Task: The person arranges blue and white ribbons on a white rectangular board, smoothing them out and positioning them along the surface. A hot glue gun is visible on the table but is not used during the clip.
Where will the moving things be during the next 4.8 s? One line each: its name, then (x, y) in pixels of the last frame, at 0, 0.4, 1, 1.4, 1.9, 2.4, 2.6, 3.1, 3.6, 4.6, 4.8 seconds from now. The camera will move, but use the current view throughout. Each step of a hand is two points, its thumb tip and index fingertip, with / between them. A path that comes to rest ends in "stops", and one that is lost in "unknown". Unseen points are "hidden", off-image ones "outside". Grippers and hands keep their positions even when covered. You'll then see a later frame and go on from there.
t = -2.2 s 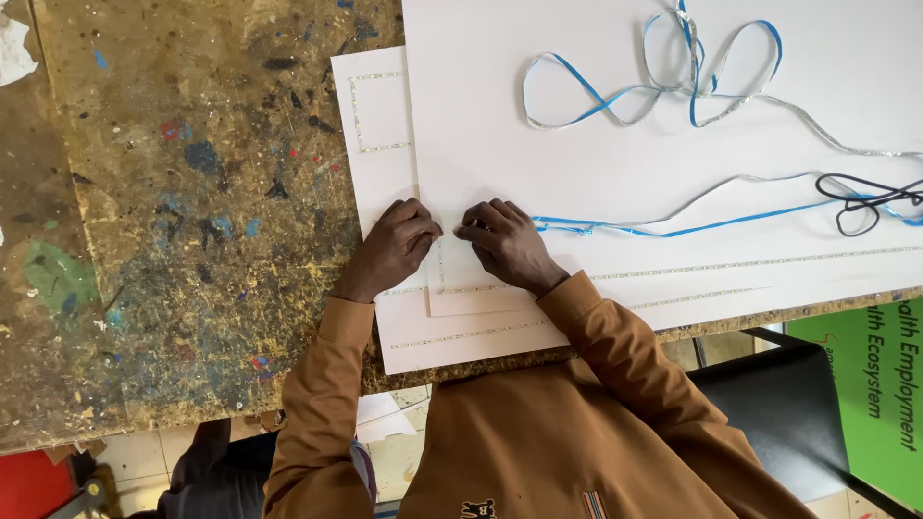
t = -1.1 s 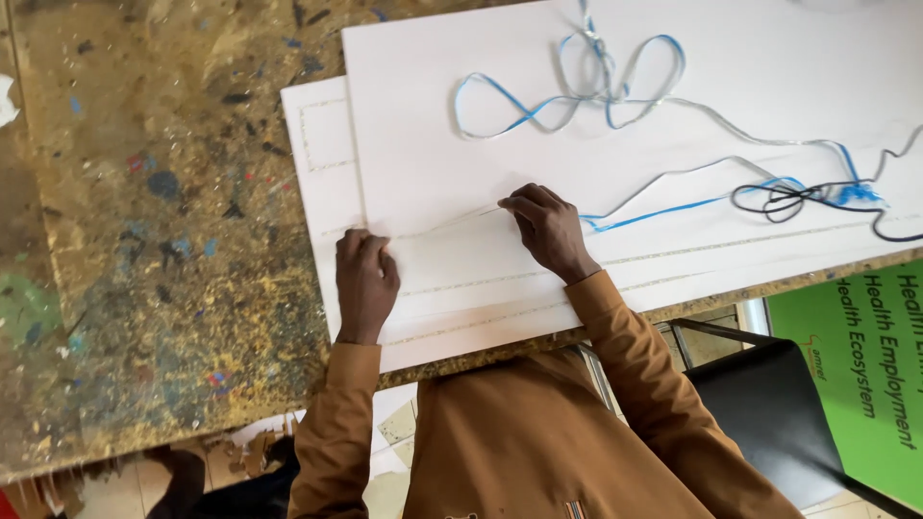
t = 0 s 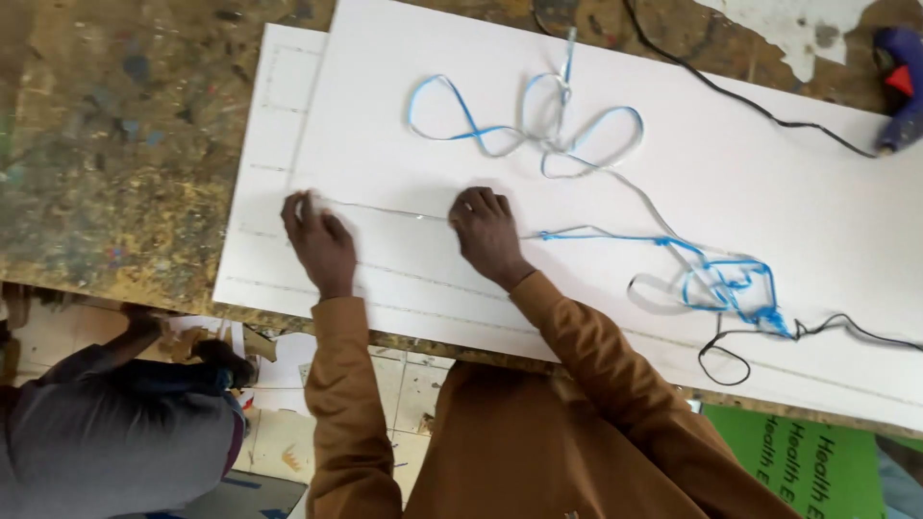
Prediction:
blue and white ribbon strip: (620, 236) (637, 237) (648, 224) (648, 224) (648, 224) (648, 224) (648, 224) (648, 224) (550, 235) (622, 260) (642, 257)
white rectangular board: (620, 216) (620, 216) (620, 216) (620, 216) (623, 201) (632, 215) (610, 221) (568, 226) (542, 214) stops
left hand: (322, 215)/(310, 195) (364, 216)/(353, 197) (585, 306)/(587, 283) (604, 339)/(597, 290) (610, 352)/(598, 318) (580, 310)/(602, 297) (558, 301)/(582, 293) (513, 375)/(512, 315) (441, 261)/(440, 257) (663, 308)/(669, 303) (612, 267)/(606, 267)
right hand: (456, 220)/(457, 220) (508, 240)/(510, 229) (616, 270)/(632, 238) (621, 272)/(625, 244) (616, 365)/(622, 309) (622, 326)/(606, 310) (601, 330)/(589, 313) (521, 363)/(518, 338) (461, 257)/(464, 257) (673, 285)/(659, 279) (723, 280)/(711, 274)

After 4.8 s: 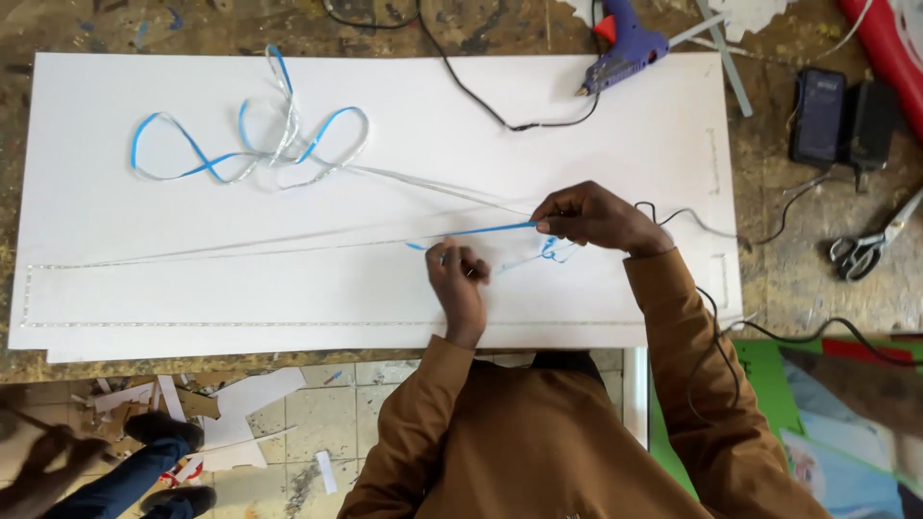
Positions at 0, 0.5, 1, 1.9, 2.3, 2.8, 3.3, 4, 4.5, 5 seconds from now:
blue and white ribbon strip: (498, 228) (564, 204) (533, 185) (589, 190) (613, 212) (667, 180) (680, 138) (667, 130) (673, 131) (677, 130)
left hand: (453, 242)/(450, 244) (636, 233)/(667, 251) (557, 222)/(546, 212) (607, 193)/(621, 184) (625, 206)/(628, 201) (648, 223)/(652, 214) (653, 226)/(647, 212) (670, 235)/(656, 236) (669, 233)/(663, 241) (682, 228)/(680, 235)
right hand: (543, 230)/(535, 227) (626, 219)/(595, 234) (805, 113)/(800, 100) (662, 203)/(638, 167) (700, 210)/(693, 211) outside (730, 222)/(724, 213) (702, 228)/(687, 224) (720, 245)/(698, 242) (730, 231)/(723, 241)

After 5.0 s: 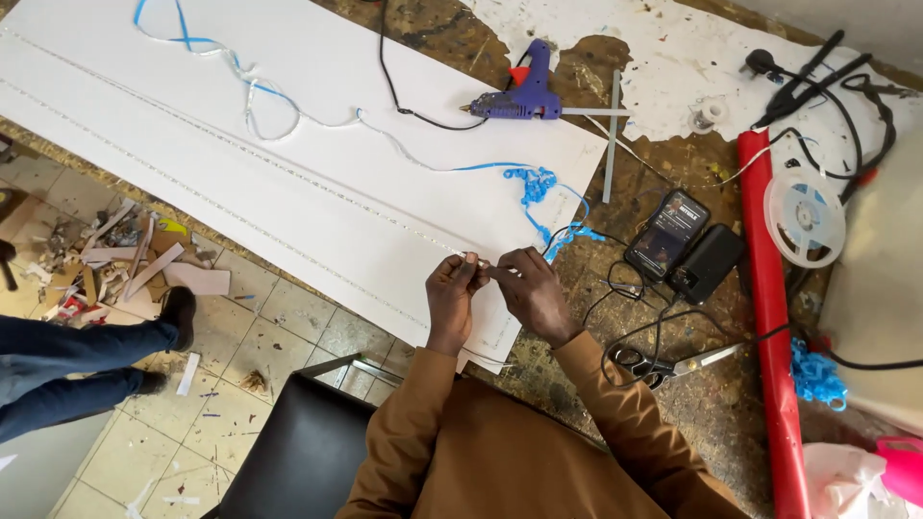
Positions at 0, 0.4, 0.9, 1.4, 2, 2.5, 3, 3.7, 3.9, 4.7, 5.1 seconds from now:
blue and white ribbon strip: (531, 182) (528, 182) (528, 182) (526, 181) (526, 191) (523, 199) stops
left hand: (473, 253)/(475, 262) (473, 261)/(473, 269) (473, 264)/(476, 266) (461, 273)/(460, 279) (436, 274)/(440, 273) (446, 284)/(441, 276) (447, 299)/(457, 290) (466, 310)/(474, 282) (464, 314)/(479, 288) (490, 325)/(484, 291) (479, 313)/(482, 294)
right hand: (499, 270)/(487, 274) (478, 277)/(477, 267) (483, 273)/(476, 263) (490, 281)/(484, 274) (498, 296)/(499, 301) (500, 301)/(494, 298) (497, 303)/(489, 301) (497, 306)/(486, 300) (495, 307)/(485, 300) (496, 302)/(491, 294) (503, 294)/(505, 294)

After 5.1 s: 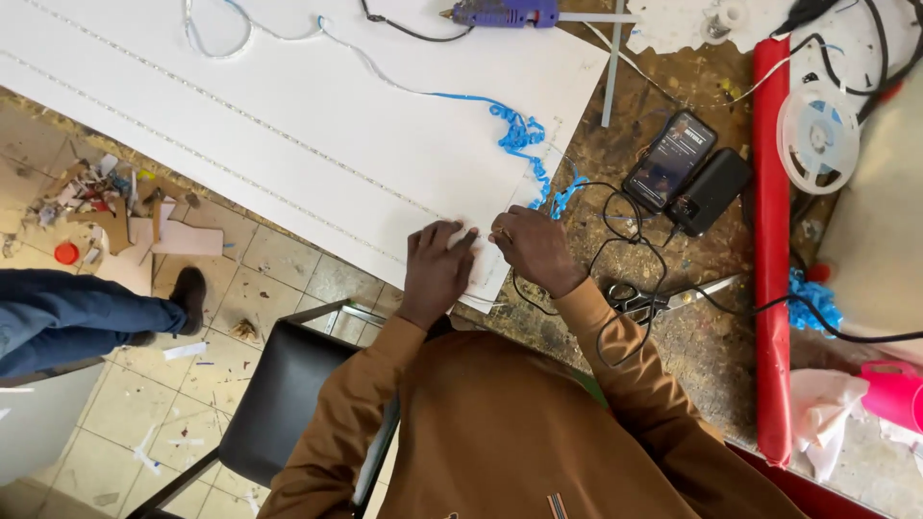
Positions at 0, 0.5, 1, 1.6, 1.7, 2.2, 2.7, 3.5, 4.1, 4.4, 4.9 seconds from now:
left hand: (472, 253)/(475, 233) (472, 238)/(477, 238) (476, 239)/(476, 239) (472, 236)/(480, 239) (472, 239)/(478, 240) (472, 225)/(473, 227) (466, 230)/(473, 234) (470, 226)/(473, 229) (463, 229)/(473, 229) (472, 231)/(465, 232) (482, 223)/(465, 226)
right hand: (497, 231)/(499, 232) (492, 228)/(495, 230) (489, 224)/(490, 223) (490, 244)/(493, 242) (490, 239)/(492, 234) (484, 229)/(486, 222) (480, 223)/(486, 213) (492, 208)/(504, 202) (502, 191)/(497, 195) (489, 187)/(496, 187) (523, 190)/(514, 186)

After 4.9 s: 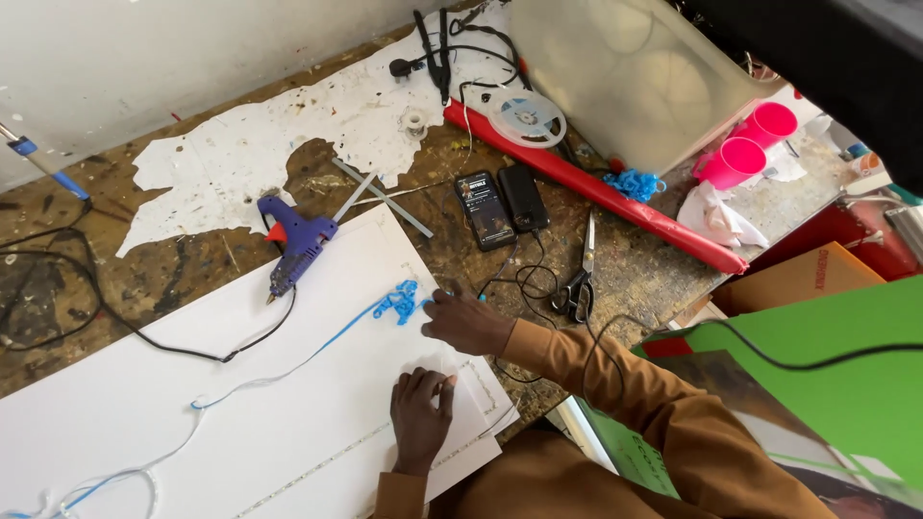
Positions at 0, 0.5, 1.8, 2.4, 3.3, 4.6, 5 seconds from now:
blue and white ribbon strip: (399, 300) (411, 281) (407, 267) (411, 266) (418, 252) stops
left hand: (450, 378)/(444, 393) (447, 370)/(431, 371) (423, 318)/(419, 317) (422, 312)/(417, 315) (437, 294)/(432, 299) (429, 298)/(422, 302) (426, 298)/(420, 304)
right hand: (444, 326)/(436, 331) (418, 262)/(413, 272) (450, 350)/(443, 350) (444, 359)/(437, 331) (458, 339)/(453, 323) (487, 351)/(471, 336) (508, 326)/(499, 313)

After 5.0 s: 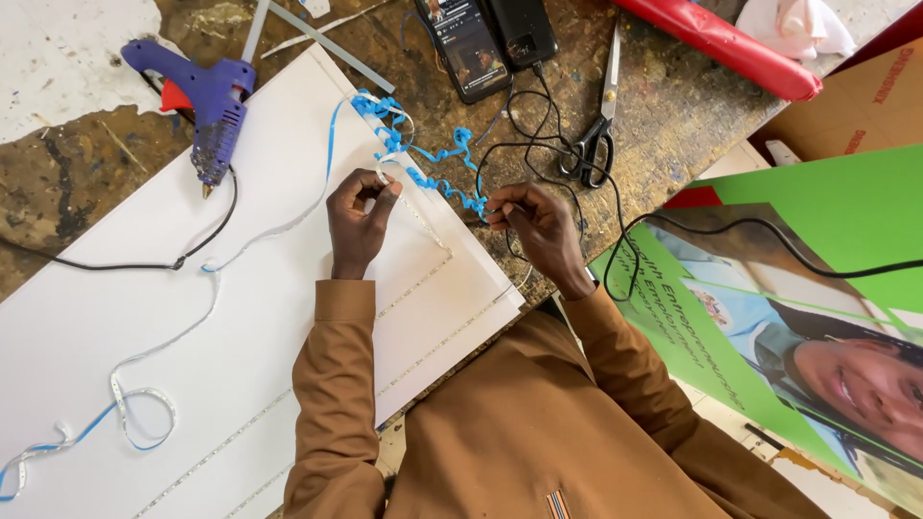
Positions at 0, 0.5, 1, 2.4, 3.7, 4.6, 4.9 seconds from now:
left hand: (397, 182)/(390, 190) (400, 182)/(392, 188) (389, 185)/(381, 193) (391, 184)/(384, 186) (383, 184)/(373, 190) (379, 202)/(363, 198) (381, 211)/(367, 204)
right hand: (505, 208)/(492, 193) (467, 230)/(456, 228) (470, 245)/(453, 244) (435, 237)/(427, 227) (414, 216)/(397, 202) (400, 207)/(393, 207) (403, 204)/(391, 208)

